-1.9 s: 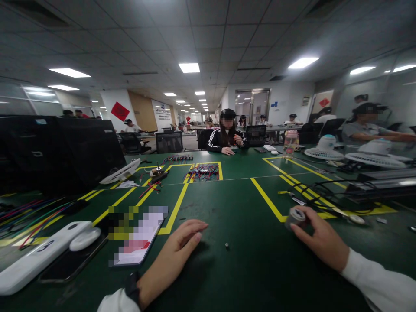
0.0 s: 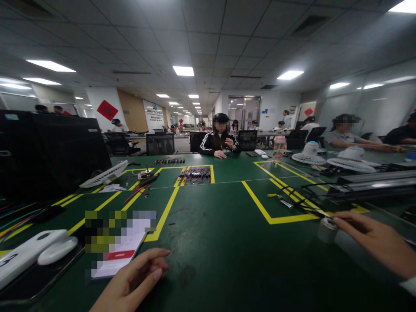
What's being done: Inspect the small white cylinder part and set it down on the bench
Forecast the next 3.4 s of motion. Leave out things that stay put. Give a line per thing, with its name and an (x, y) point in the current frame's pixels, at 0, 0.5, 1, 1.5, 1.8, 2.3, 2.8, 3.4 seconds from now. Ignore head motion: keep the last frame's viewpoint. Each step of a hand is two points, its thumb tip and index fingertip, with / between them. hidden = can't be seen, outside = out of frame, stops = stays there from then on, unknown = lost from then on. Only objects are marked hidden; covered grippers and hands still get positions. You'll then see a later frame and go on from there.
small white and metal cylinder: (327, 231) (327, 231) (327, 231) (327, 231) (328, 227) (228, 249) (234, 249) (235, 249)
left hand: (161, 265)/(170, 253) (162, 266)/(170, 254) (162, 267)/(171, 255) (159, 266)/(169, 256) (162, 266)/(171, 256) (160, 264)/(168, 247) (233, 241)/(241, 241) (221, 257)/(226, 250)
right hand: (339, 218)/(334, 217) (335, 224)/(330, 219) (333, 222)/(329, 220) (330, 228)/(327, 219) (326, 234)/(328, 219) (233, 262)/(229, 242) (232, 263)/(232, 246) (238, 264)/(237, 246)

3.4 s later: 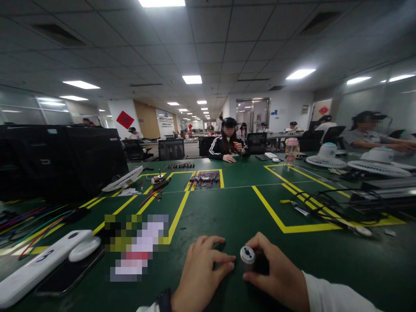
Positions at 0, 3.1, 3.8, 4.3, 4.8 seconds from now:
small white and metal cylinder: (247, 258) (367, 244) (297, 249) (255, 252) (239, 258)
left hand: (233, 266)/(238, 259) (169, 256)/(179, 254) (170, 256)/(179, 256) (172, 256)/(180, 256) (221, 254)/(224, 242)

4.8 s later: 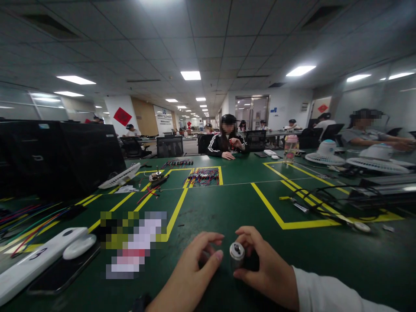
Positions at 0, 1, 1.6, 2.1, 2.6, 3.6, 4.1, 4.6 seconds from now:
small white and metal cylinder: (237, 255) (244, 249) (356, 238) (356, 238) (356, 238) (356, 238) (355, 233) (238, 253)
left hand: (219, 250)/(223, 239) (220, 250)/(226, 236) (163, 256)/(163, 258) (165, 268)/(168, 268) (169, 265)/(172, 260) (169, 269)/(173, 263) stops
right hand: (241, 276)/(237, 236) (247, 263)/(244, 234) (339, 238)/(348, 217) (246, 244)/(246, 245) unknown

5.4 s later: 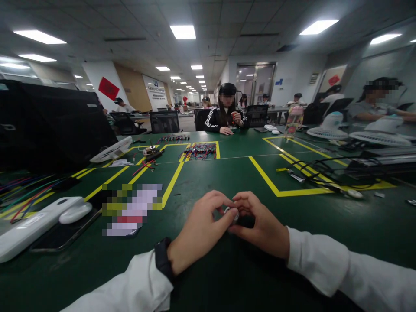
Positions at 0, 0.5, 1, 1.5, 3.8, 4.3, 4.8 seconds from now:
small white and metal cylinder: (231, 216) (233, 216) (324, 199) (373, 206) (373, 206) (331, 195) (233, 215)
left hand: (236, 210)/(240, 212) (223, 226)/(230, 222) (187, 217)/(194, 221) (162, 229)/(170, 233) (165, 236)/(173, 238) (166, 235)/(175, 239) (164, 236)/(172, 237)
right hand: (232, 231)/(233, 201) (234, 232)/(234, 206) (320, 206)/(324, 190) (295, 221)/(289, 206) unknown

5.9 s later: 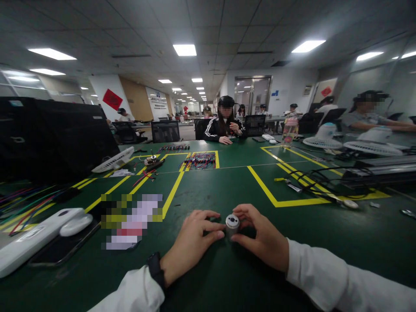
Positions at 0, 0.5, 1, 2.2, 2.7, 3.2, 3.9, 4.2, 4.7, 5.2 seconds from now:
small white and metal cylinder: (232, 225) (335, 211) (355, 215) (355, 215) (355, 215) (355, 215) (256, 223) (228, 230) (230, 228) (232, 228)
left hand: (223, 234)/(230, 227) (159, 233)/(169, 240) (158, 232)/(157, 247) (162, 239)/(163, 253) (163, 239)/(164, 252) (164, 240)/(164, 252) (164, 238)/(165, 252) (163, 239)/(165, 249) (231, 223)/(235, 219) (222, 240)/(229, 231)
right hand: (235, 240)/(233, 213) (333, 216)/(335, 199) (258, 235)/(253, 220) (362, 204)/(365, 198) (363, 202)/(366, 202) unknown

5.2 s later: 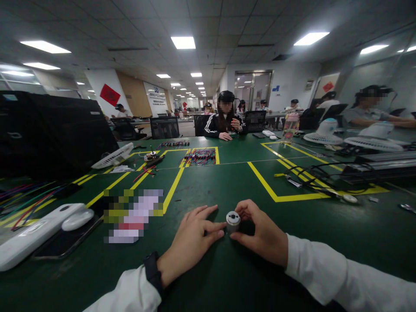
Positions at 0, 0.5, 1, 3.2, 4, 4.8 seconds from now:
small white and metal cylinder: (233, 222) (306, 205) (356, 208) (356, 208) (353, 210) (231, 220)
tiny metal gear: hidden (222, 230) (222, 230) hidden hidden (233, 214)
left hand: (223, 234)/(230, 226) (168, 230)/(179, 230) (154, 232)/(163, 238) (158, 238)/(165, 243) (159, 239)/(167, 244) (169, 239)/(176, 240)
right hand: (235, 237)/(236, 215) (307, 215)/(309, 195) (315, 218)/(315, 196) unknown

